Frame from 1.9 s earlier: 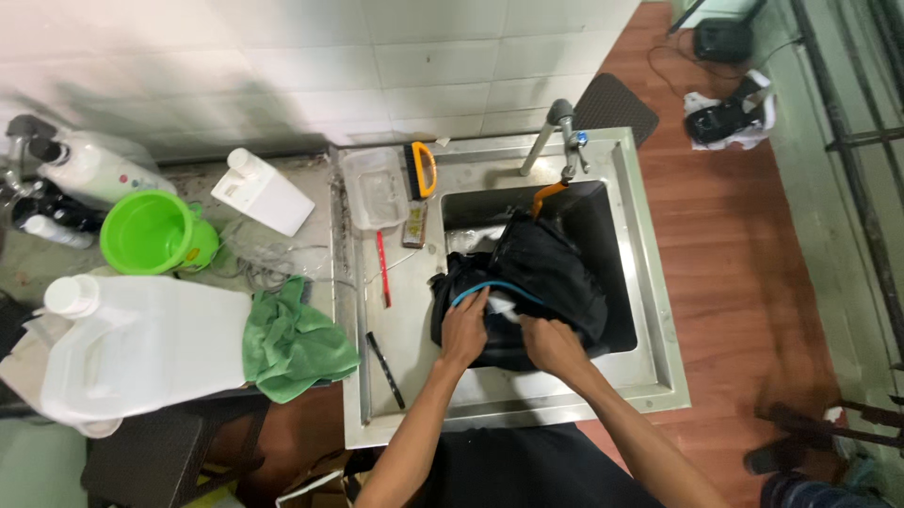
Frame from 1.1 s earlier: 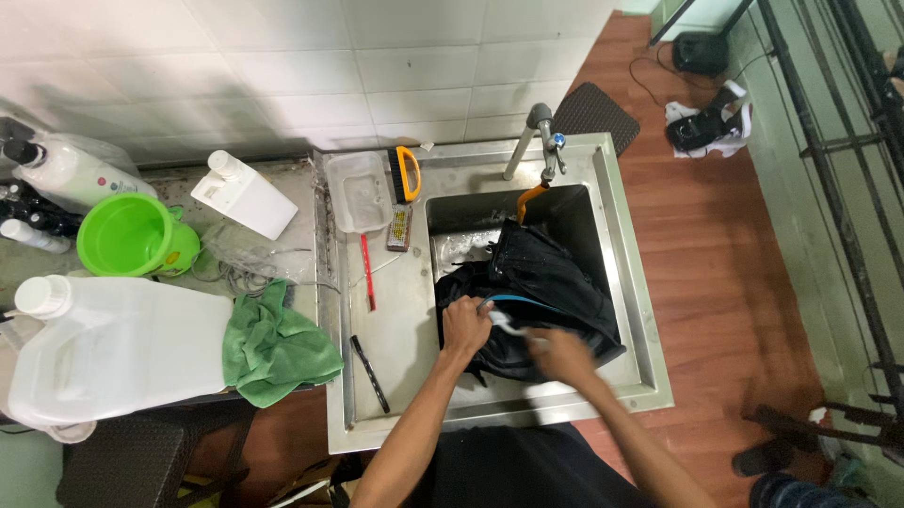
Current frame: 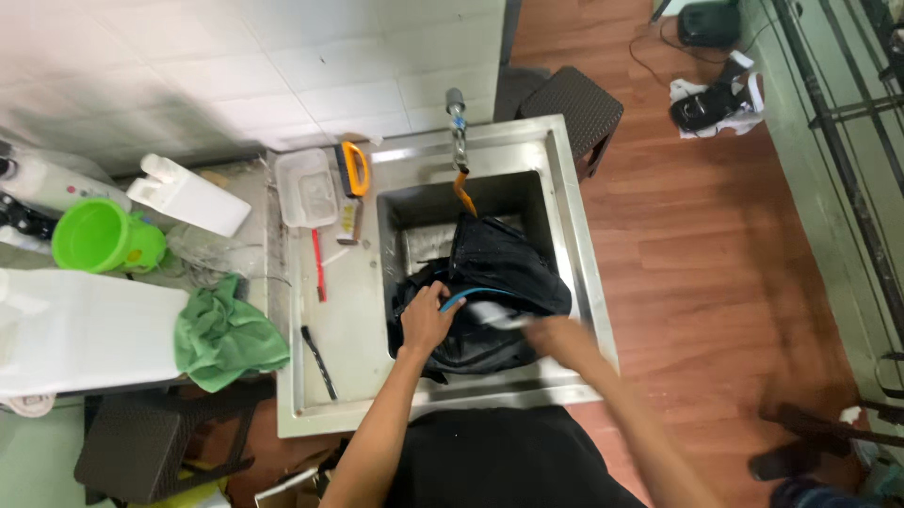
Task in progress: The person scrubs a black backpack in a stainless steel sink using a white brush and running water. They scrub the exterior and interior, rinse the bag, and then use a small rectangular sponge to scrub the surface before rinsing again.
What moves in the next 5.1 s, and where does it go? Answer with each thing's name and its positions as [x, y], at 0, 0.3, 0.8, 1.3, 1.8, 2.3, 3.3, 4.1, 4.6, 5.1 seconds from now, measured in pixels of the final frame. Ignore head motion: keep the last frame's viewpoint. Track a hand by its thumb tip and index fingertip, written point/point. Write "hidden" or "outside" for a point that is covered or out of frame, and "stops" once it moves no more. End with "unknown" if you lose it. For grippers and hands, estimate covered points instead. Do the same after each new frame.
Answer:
black backpack with blue zipper: [483, 296] [474, 286] [470, 296] [478, 293] [480, 293] [474, 288] [472, 288] [464, 293] [471, 289] [475, 289]
white long-handled brush: [506, 320] [466, 318] [479, 332] [544, 326] [478, 347] [461, 336] [507, 311] [492, 322] [434, 326] [433, 326]
left hand: [463, 303]/[446, 301] [446, 299]/[435, 293] [455, 303]/[439, 306] [460, 296]/[462, 288] [462, 288]/[461, 282] [455, 285]/[453, 280] [428, 280]/[428, 276] [401, 305]/[398, 296] [405, 308]/[404, 302] [409, 319]/[407, 308]
right hand: [533, 339]/[532, 338] [492, 347]/[495, 348] [508, 368]/[502, 342] [564, 348]/[560, 343] [504, 359]/[502, 360] [490, 377]/[480, 355] [535, 333]/[534, 333] [513, 340]/[511, 330] [450, 347]/[455, 331] [442, 344]/[444, 337]

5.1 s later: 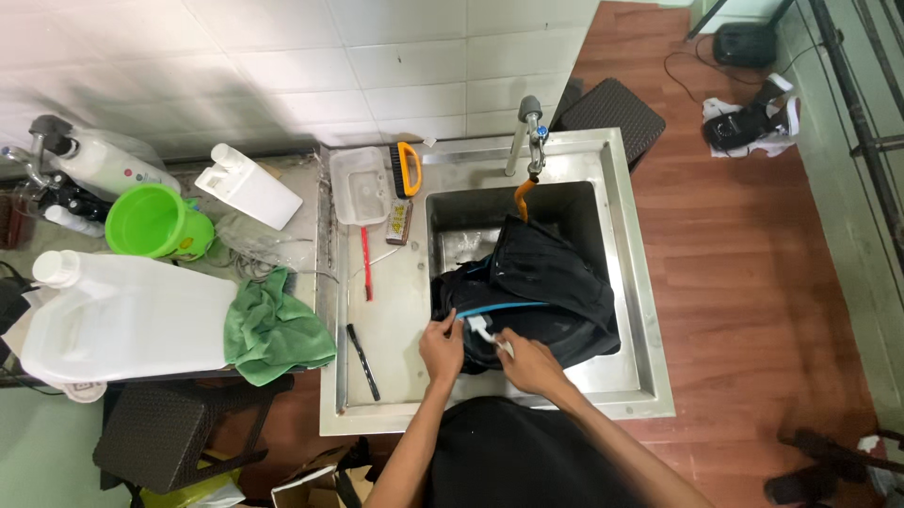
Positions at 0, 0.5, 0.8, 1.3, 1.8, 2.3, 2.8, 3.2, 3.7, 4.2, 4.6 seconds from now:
white long-handled brush: [489, 334] [505, 340] [547, 327] [499, 328] [497, 328] [508, 327] [548, 323] [505, 339] [475, 275] [507, 273] [508, 276]
left hand: [458, 326]/[455, 315] [458, 314]/[453, 304] [451, 311]/[438, 301] [465, 301]/[449, 296] [466, 298]/[461, 287] [486, 281]/[484, 287] [487, 325]/[486, 329] [485, 306]/[486, 295] [502, 360]/[501, 346] [501, 366]/[503, 346] [487, 361]/[489, 341]
right hand: [499, 354]/[499, 347] [529, 362]/[524, 353] [571, 349]/[569, 353] [527, 351]/[527, 351] [530, 342]/[522, 338] [525, 336]/[515, 330] [551, 333]/[558, 334] [526, 352]/[515, 350] [504, 299]/[498, 287] [486, 283]/[484, 288] [504, 281]/[507, 277]

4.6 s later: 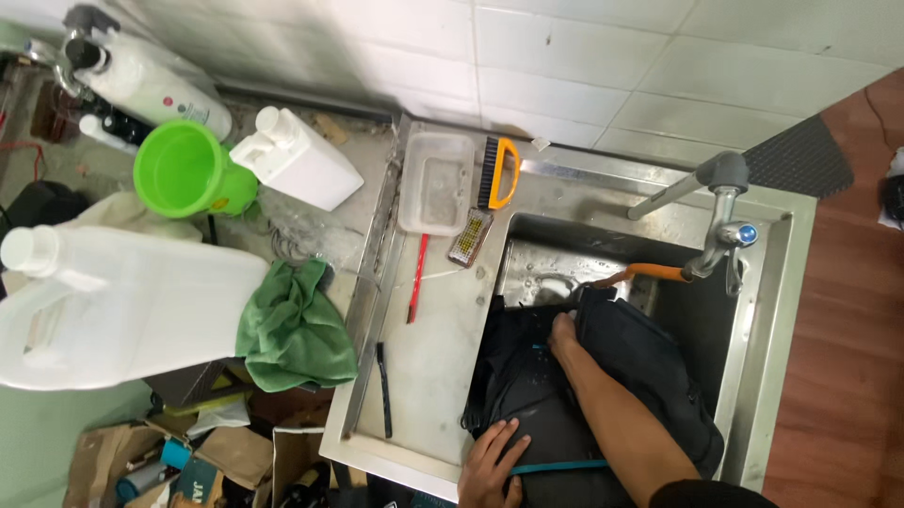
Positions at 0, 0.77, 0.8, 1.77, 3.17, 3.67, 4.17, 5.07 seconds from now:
black backpack with blue zipper: [590, 402] [580, 414] [580, 417] [589, 410] [586, 405] [582, 397] [604, 400] [578, 391]
white long-handled brush: [571, 308] [571, 291] [573, 291] [615, 337] [440, 212] [594, 431] [601, 464] [666, 437]
left hand: [520, 465]/[530, 432] [506, 476]/[517, 439] [507, 477]/[518, 439] [517, 467]/[526, 431] [500, 443]/[523, 408] [530, 400]/[516, 392] [551, 389]/[541, 377] [553, 407]/[559, 387]
right hand: [564, 313]/[569, 307] [562, 331]/[565, 320] [568, 331]/[569, 319] [618, 404]/[627, 363] [455, 226]/[454, 222] [650, 483]/[637, 455] outside/[625, 504] [647, 485]/[651, 457]

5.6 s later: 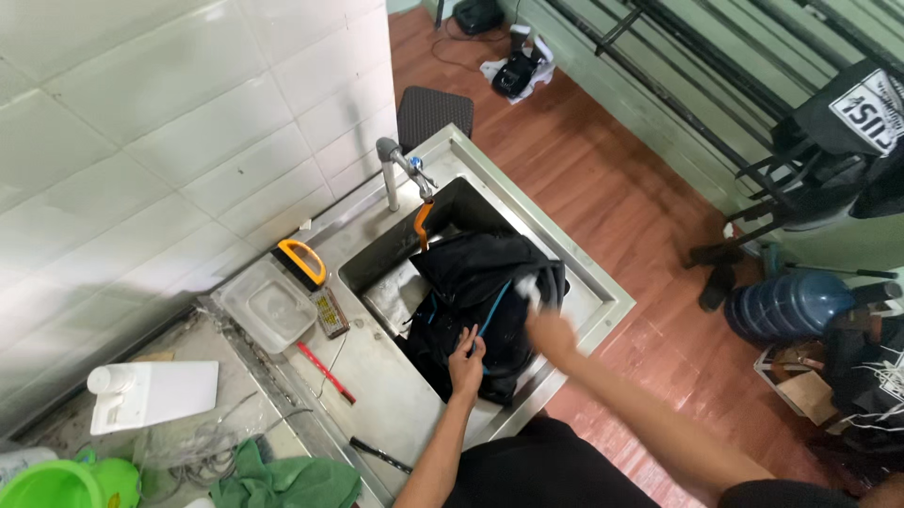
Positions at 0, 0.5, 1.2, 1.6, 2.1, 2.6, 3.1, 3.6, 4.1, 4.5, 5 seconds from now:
black backpack with blue zipper: [483, 310] [488, 314] [481, 300] [479, 296] [468, 294] [479, 304] [484, 308] [485, 318] [476, 306] stops
white long-handled brush: [531, 295] [531, 352] [479, 324] [471, 314] [459, 310] [465, 310] [485, 298] [508, 284] [500, 329] [489, 354] [478, 348]
left hand: [480, 335]/[475, 322] [476, 335]/[475, 323] [439, 307]/[437, 308] [447, 310]/[445, 314] [436, 315]/[435, 317] [465, 339]/[468, 337] [484, 356]/[479, 347] [485, 356]/[480, 345] [463, 337]/[461, 327] [469, 338]/[466, 323] [470, 341]/[463, 327]
right hand: [534, 320]/[535, 321] [573, 366]/[552, 357] [504, 334]/[496, 345] [491, 329]/[478, 338] [474, 320]/[467, 323] [460, 333]/[471, 339] [479, 282]/[480, 284] [509, 277]/[513, 281] [528, 356]/[516, 332] [505, 375]/[494, 363] [483, 359]/[493, 360]

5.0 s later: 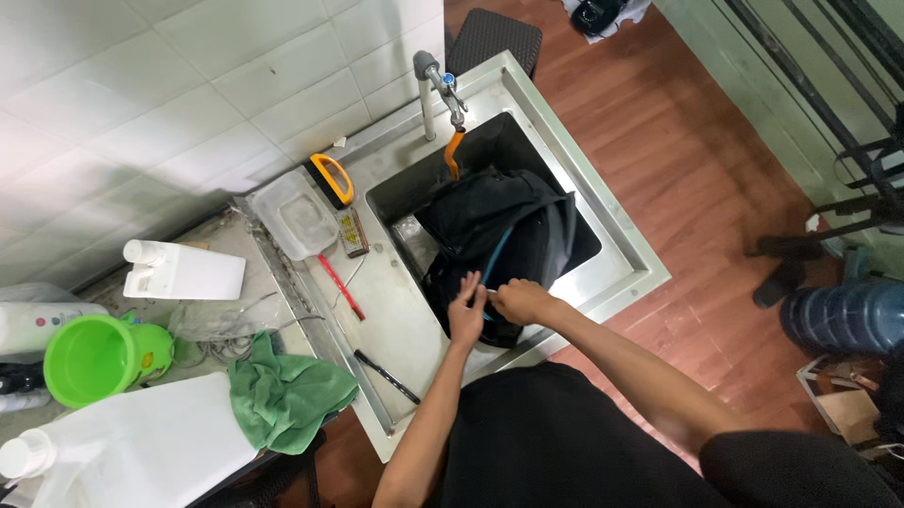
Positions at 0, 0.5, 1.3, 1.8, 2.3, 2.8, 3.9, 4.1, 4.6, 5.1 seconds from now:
black backpack with blue zipper: [494, 251] [497, 256] [496, 241] [520, 246] [506, 253] [505, 246] [505, 246] [503, 245] [490, 245] [502, 251]
white long-handled brush: [490, 292] [524, 274] [558, 234] [416, 245] [467, 230] [463, 222] [451, 216] [427, 214] [316, 223] [324, 225]
left hand: [485, 285]/[482, 271] [500, 298]/[484, 277] [477, 273]/[463, 260] [518, 327]/[513, 291] [491, 323]/[496, 300] [489, 324]/[488, 298] [474, 292]/[470, 283] [480, 308]/[471, 287] [505, 335]/[498, 309] [524, 326]/[509, 293]
right hand: [492, 303]/[503, 307] [552, 274]/[559, 276] [602, 236]/[587, 227] [430, 249]/[422, 240] [473, 237]/[476, 241] [466, 228]/[470, 233] [474, 239]/[473, 218] [447, 233]/[440, 213] [333, 232]/[327, 220] [340, 217]/[344, 226]

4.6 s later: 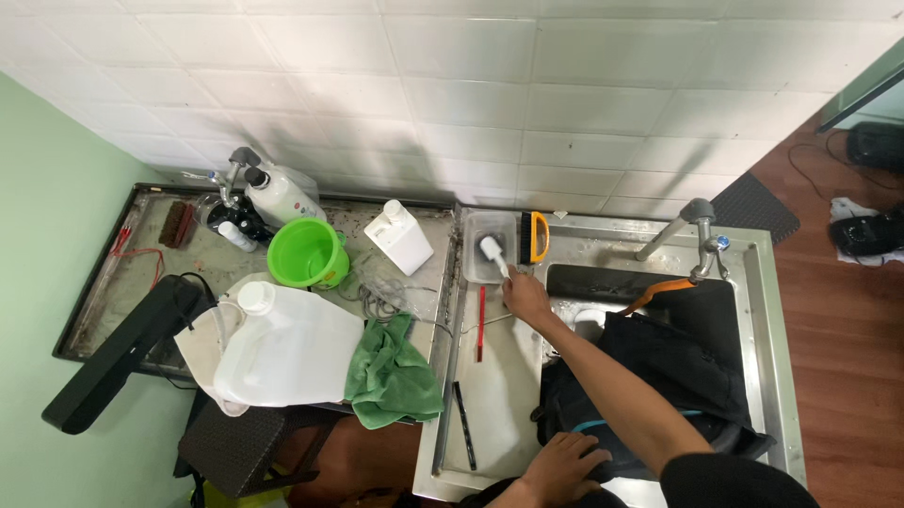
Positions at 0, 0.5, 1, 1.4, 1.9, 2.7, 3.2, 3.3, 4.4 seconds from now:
black backpack with blue zipper: [643, 395] [648, 408] [654, 373] [630, 370] [634, 377] [627, 377] [634, 375] [623, 374] [617, 370]
white long-handled brush: [500, 262] [506, 269] [719, 417] [636, 396] [673, 370] [686, 353] [661, 390] [641, 424] [660, 400]
left hand: [601, 487]/[610, 457] [626, 495]/[626, 449] [599, 355]/[590, 367] [585, 352]/[571, 347] [600, 384]/[596, 366] [589, 396]/[588, 370] [580, 401]/[579, 370] [560, 390]/[562, 365] [564, 360]/[551, 367]
right hand: [508, 279]/[509, 265] [522, 272]/[520, 280] [757, 467]/[744, 443] [652, 426]/[651, 404] [680, 402]/[681, 386] [687, 390]/[690, 370] [671, 431]/[670, 406] [664, 454]/[659, 430] [678, 431]/[669, 408]

